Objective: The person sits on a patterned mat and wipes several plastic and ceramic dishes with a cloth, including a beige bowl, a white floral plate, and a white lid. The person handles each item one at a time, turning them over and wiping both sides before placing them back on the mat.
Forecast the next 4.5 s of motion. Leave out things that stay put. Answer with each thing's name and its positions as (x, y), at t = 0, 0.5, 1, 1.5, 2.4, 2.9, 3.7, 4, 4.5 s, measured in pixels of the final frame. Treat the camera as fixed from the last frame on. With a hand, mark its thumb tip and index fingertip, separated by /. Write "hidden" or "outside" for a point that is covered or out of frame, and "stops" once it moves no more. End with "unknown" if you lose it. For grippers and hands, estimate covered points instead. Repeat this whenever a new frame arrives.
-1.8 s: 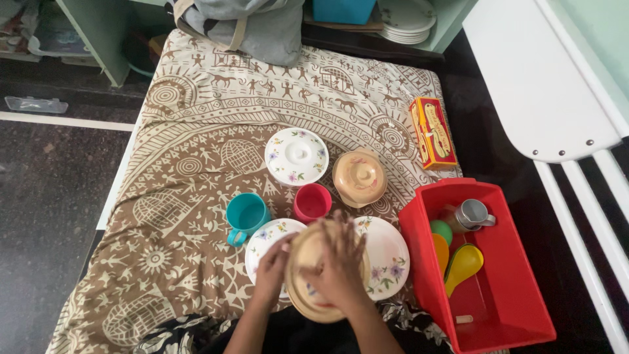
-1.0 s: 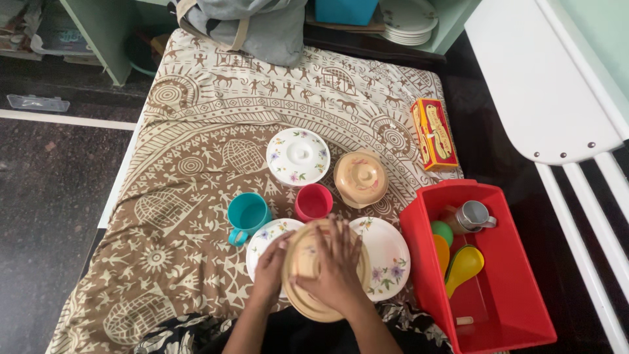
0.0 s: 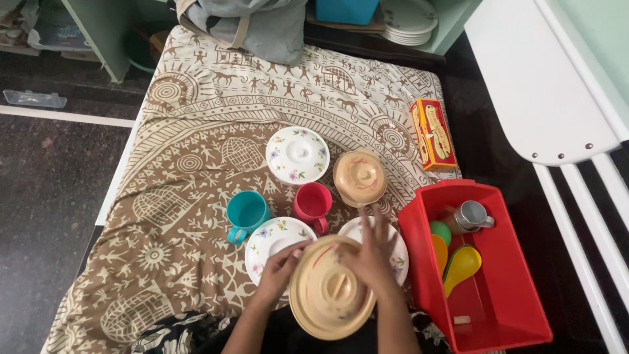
large beige lidded bowl: (332, 287) (315, 260) (300, 247) (327, 273) (309, 248) (306, 253) (305, 253) (298, 244) (307, 242)
left hand: (299, 250)/(310, 244) (270, 237)/(281, 229) (251, 234)/(259, 223) (291, 246)/(300, 236) (272, 239)/(278, 225) (264, 234)/(274, 223) (266, 238)/(275, 229) (254, 237)/(264, 225) (270, 243)/(273, 228)
right hand: (334, 253)/(365, 205) (296, 290)/(316, 226) (331, 270)/(352, 215) (329, 237)/(364, 204) (314, 248)/(316, 237) (311, 250)/(311, 241) (318, 259)/(311, 252) (315, 247)/(320, 235) (309, 246)/(321, 242)

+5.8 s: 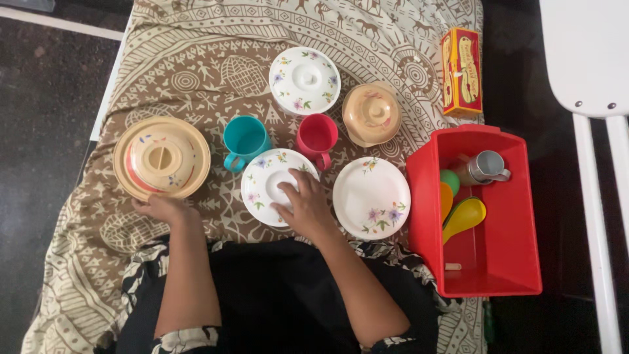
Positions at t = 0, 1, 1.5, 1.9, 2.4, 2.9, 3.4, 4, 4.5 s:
large beige lidded bowl: (161, 159) (145, 152) stops
left hand: (142, 190)/(128, 192) (257, 167)/(254, 153) (248, 164)/(251, 148) (269, 175)/(265, 151) (261, 170)/(263, 149) (260, 169)/(266, 151) (250, 165)/(263, 151) stops
right hand: (273, 205)/(280, 185) (288, 182)/(299, 181) (285, 185)/(289, 173) (293, 176)/(296, 173) (287, 185)/(295, 180) (289, 184)/(296, 183) (288, 194)/(288, 184) (286, 189)/(292, 179) (284, 181)/(291, 183)

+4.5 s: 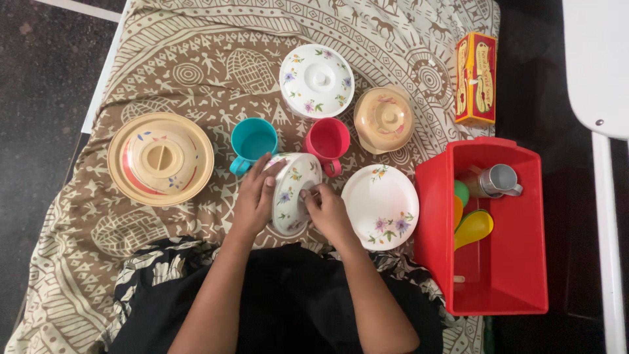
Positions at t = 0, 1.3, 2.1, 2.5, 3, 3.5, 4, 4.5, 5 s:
right hand: (301, 193)/(308, 194) (302, 206)/(307, 193) (305, 208)/(306, 195) (304, 201)/(312, 197) (310, 202)/(312, 190) (308, 207)/(308, 197) (302, 203)/(310, 196) (302, 201)/(311, 198) (302, 210)/(307, 195)

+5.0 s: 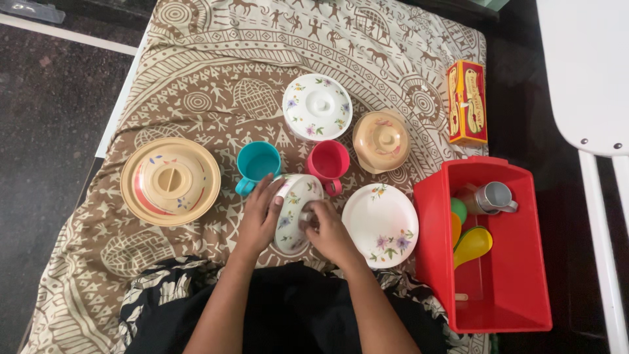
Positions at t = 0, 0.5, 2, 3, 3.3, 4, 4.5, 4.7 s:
left hand: (279, 197)/(281, 180) (276, 194)/(281, 178) (272, 191)/(279, 177) (273, 192)/(278, 176) (274, 194)/(277, 178) (292, 209)/(279, 180) (291, 197)/(281, 171) (293, 196)/(282, 171)
right hand: (303, 224)/(308, 209) (304, 222)/(307, 208) (303, 214)/(309, 206) (304, 221)/(305, 207) (305, 214)/(313, 209) (303, 216)/(309, 203) outside/(439, 339) outside

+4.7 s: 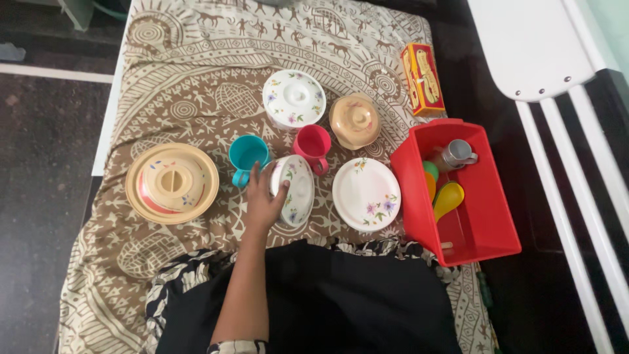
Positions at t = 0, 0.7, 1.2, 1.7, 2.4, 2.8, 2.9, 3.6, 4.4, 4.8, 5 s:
white floral lid with knob: (295, 191) (295, 190) (298, 189) (300, 189) (303, 197) (299, 190) (299, 190) (298, 191) (297, 190) (354, 190) (367, 194)
left hand: (287, 184)/(272, 163) (288, 183)/(275, 163) (291, 179)/(272, 160) (292, 184)/(285, 163) (281, 178)/(279, 162) (284, 179)/(279, 163) (284, 179)/(280, 162) (296, 186)/(287, 164) (290, 184)/(283, 164) (282, 190)/(273, 166) (279, 192)/(272, 168)
right hand: (461, 323)/(469, 310) (361, 249)/(360, 234) (312, 185)/(314, 188) (303, 190)/(307, 196) (308, 202)/(311, 189) (304, 200)/(305, 188) (303, 199)/(304, 187) (304, 194)/(308, 188) (302, 199)/(304, 189) (360, 201)/(360, 186) (368, 199)/(369, 187)

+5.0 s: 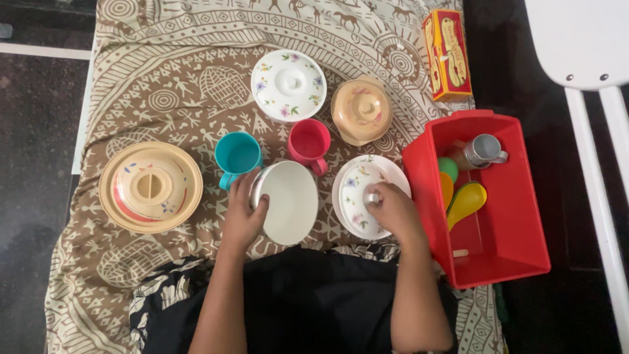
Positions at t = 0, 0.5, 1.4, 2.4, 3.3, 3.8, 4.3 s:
white floral bowl: (286, 203) (294, 194) (306, 204) (307, 207) (305, 196) (309, 200) (314, 204)
left hand: (265, 199)/(256, 171) (262, 195)/(248, 163) (277, 199)/(273, 169) (278, 204)/(276, 172) (276, 195)/(270, 166) (280, 197)/(274, 169) (284, 199)/(282, 171)
right hand: (368, 205)/(370, 190) (353, 177)/(354, 167) (283, 228)/(274, 208) (279, 232)/(272, 208) (285, 229)/(282, 223) (294, 225)/(303, 210) (292, 213)/(310, 180)

